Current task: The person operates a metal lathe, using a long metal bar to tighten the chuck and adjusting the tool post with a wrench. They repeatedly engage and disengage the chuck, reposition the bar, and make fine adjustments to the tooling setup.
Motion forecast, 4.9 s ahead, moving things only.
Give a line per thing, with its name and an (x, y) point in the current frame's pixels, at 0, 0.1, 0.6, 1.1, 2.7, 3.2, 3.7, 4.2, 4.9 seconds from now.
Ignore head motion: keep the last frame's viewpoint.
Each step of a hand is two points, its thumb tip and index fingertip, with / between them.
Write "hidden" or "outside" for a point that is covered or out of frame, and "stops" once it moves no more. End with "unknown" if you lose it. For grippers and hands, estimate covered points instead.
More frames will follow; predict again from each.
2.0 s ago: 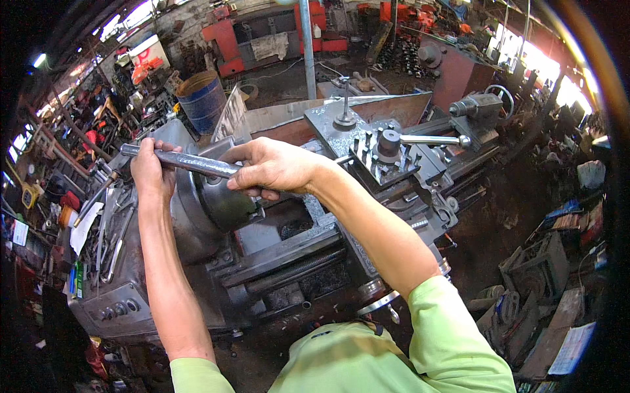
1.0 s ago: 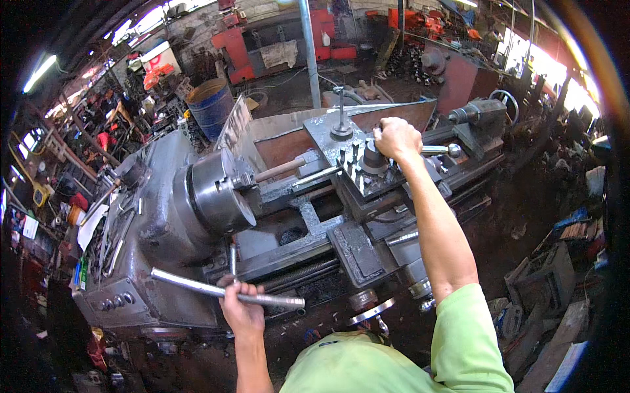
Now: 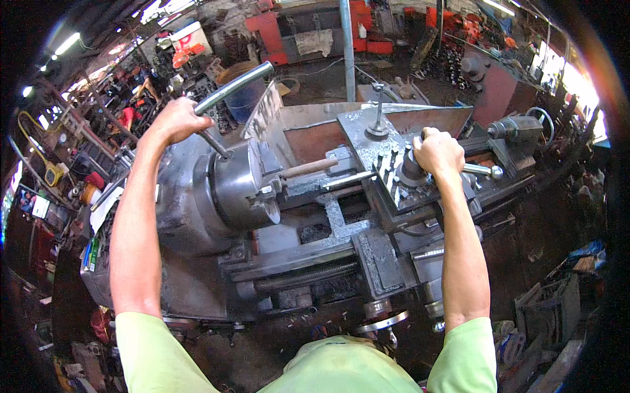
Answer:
T-handle steel chuck key: (192, 113) (195, 113) (193, 102) (192, 95) hidden hidden (186, 101) (201, 142) (206, 146)
left hand: (206, 124)/(195, 124) (209, 122)/(205, 114) (205, 103)/(199, 86) (199, 94)/(195, 81) unknown
right hand: (418, 138)/(428, 138) (418, 137)/(428, 138) (411, 133)/(418, 128) (507, 282)/(500, 286) outside outside outside (416, 375)/(419, 374) outside

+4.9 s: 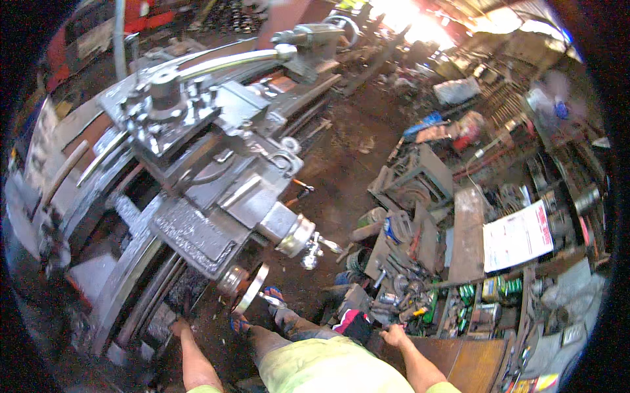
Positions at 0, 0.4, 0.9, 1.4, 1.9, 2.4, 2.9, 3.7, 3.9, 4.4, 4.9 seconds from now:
steel extension pipe: (180, 316) (193, 333) (199, 315) (188, 178) (67, 148) (75, 170) (119, 140) (151, 192) (209, 149) (217, 124) (200, 122)
left hand: (179, 311)/(171, 321) (184, 322)/(190, 325) (257, 364)/(241, 343) unknown
right hand: (378, 333)/(382, 330) (346, 318)/(347, 312) (258, 362)/(245, 338) (259, 230)/(263, 192) (158, 145)/(162, 87) (147, 186)/(158, 153) (197, 205)/(199, 176) (231, 239)/(239, 225) (269, 207)/(269, 193) (264, 176)/(268, 164) (253, 176)/(257, 162)

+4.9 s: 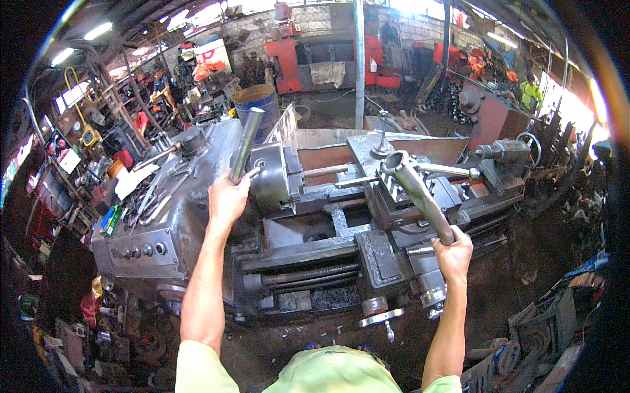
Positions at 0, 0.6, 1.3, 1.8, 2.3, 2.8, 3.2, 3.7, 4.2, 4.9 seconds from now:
T-handle steel chuck key: (234, 179) (255, 138) (258, 140) (256, 141) (272, 132) (297, 120) (288, 130) (251, 144) (262, 256) (239, 160)
steel extension pipe: (421, 197) (449, 200) (403, 179) (354, 180) (362, 183) (381, 179) (371, 194) (400, 188) (423, 188) (438, 193)
left hand: (246, 177)/(237, 175) (264, 147)/(259, 139) (271, 151)/(265, 143) (223, 114)/(221, 114) (217, 100)/(218, 107) (226, 86)/(229, 87) (226, 93)/(229, 95) (246, 125)/(251, 131) (264, 237)/(264, 234) (252, 164)/(246, 160)
right hand: (436, 241)/(441, 234) (462, 244)/(469, 237) (456, 204)/(454, 194) (396, 212)/(404, 201) (405, 226)/(409, 214) (411, 231)/(420, 215) (401, 244)/(407, 234) (432, 222)/(435, 213) (444, 225)/(448, 218) (455, 229)/(460, 223)

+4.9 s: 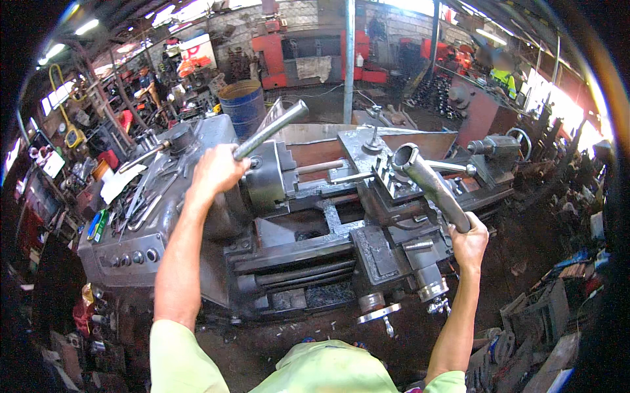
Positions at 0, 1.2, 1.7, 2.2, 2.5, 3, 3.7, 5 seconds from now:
T-handle steel chuck key: (231, 157) (238, 136) (235, 139) (237, 140) (232, 145) (206, 130) (229, 132) (270, 232)
steel extension pipe: (435, 189) (381, 99) (344, 88) (332, 98) (325, 99) (313, 91) (332, 96) (402, 149)
left hand: (245, 161)/(238, 157) (255, 136)/(244, 129) (251, 136)/(243, 131) (251, 135)/(242, 121) (162, 159)/(165, 158) (146, 149)/(138, 161) (157, 131)/(155, 136) (271, 240)/(265, 235)
right hand: (453, 225)/(457, 218) (432, 104)/(429, 93) (389, 75)/(382, 71) (367, 98)/(366, 87) (363, 98)/(359, 90) (359, 92)/(349, 82) (379, 101)/(371, 89) (438, 146)/(437, 140)

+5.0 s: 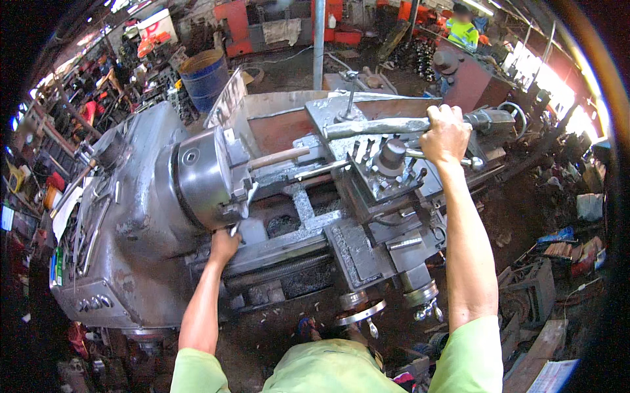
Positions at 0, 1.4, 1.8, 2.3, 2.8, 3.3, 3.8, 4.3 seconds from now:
T-handle steel chuck key: (234, 228) (219, 250) stops
steel extension pipe: (386, 127) (381, 125) (378, 122) (380, 121) (380, 102) (377, 83) (319, 60) (411, 99)
round steel lathe chuck: (210, 179) (223, 175) (209, 177) (214, 174) (210, 176) (215, 174) (217, 174) (220, 171)
left hand: (237, 236)/(230, 230) (239, 137)/(238, 131) (251, 177)/(245, 169) (249, 201)/(247, 195) (262, 200)/(256, 196) (219, 148)/(206, 128) (221, 147)/(209, 126) (239, 133)/(237, 127)
right hand: (433, 125)/(433, 117) (431, 127)/(430, 117) (431, 124)/(429, 117) (429, 123)/(429, 114) (430, 126)/(432, 115) (407, 117)/(413, 104) (358, 90)/(360, 74) (443, 152)/(454, 123)

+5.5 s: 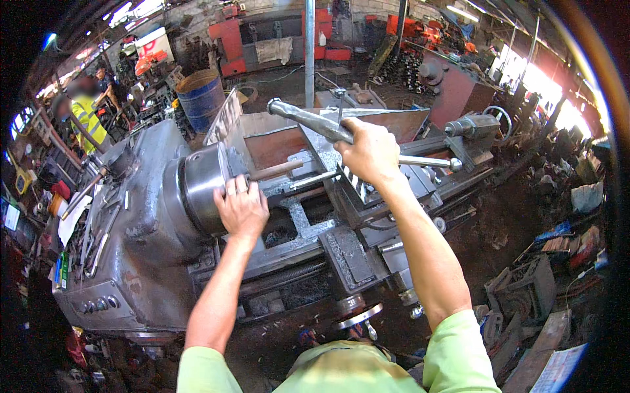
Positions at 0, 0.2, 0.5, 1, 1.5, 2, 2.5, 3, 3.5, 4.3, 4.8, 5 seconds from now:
steel extension pipe: (315, 122) (320, 117) (324, 123) (311, 123) (325, 118) (489, 293) (438, 261) (436, 249) (459, 266) (445, 383) hidden hidden
round steel lathe chuck: (215, 188) (215, 190) (215, 189) (219, 189) (222, 188) (222, 188) (215, 185) (216, 185) (218, 185) (209, 185) (203, 185) (201, 186)
left hand: (258, 193)/(252, 191) (274, 225)/(265, 214) (287, 223)/(284, 213) (226, 173)/(220, 148) (224, 163)/(220, 142) (237, 153)/(236, 148) (262, 203)/(253, 191) (250, 206)/(248, 200) (263, 198)/(255, 190) (299, 343)/(297, 335) (332, 336)/(323, 335) (333, 344)/(322, 339)
right hand: (340, 147)/(344, 125) (345, 143)/(351, 121) (348, 147)/(354, 124) (333, 132)/(332, 121) (353, 156)/(356, 128) (456, 346)/(474, 324) (439, 319)/(455, 296) (437, 305)/(450, 284) (448, 322)/(460, 303) (424, 380)/(421, 382) outside outside

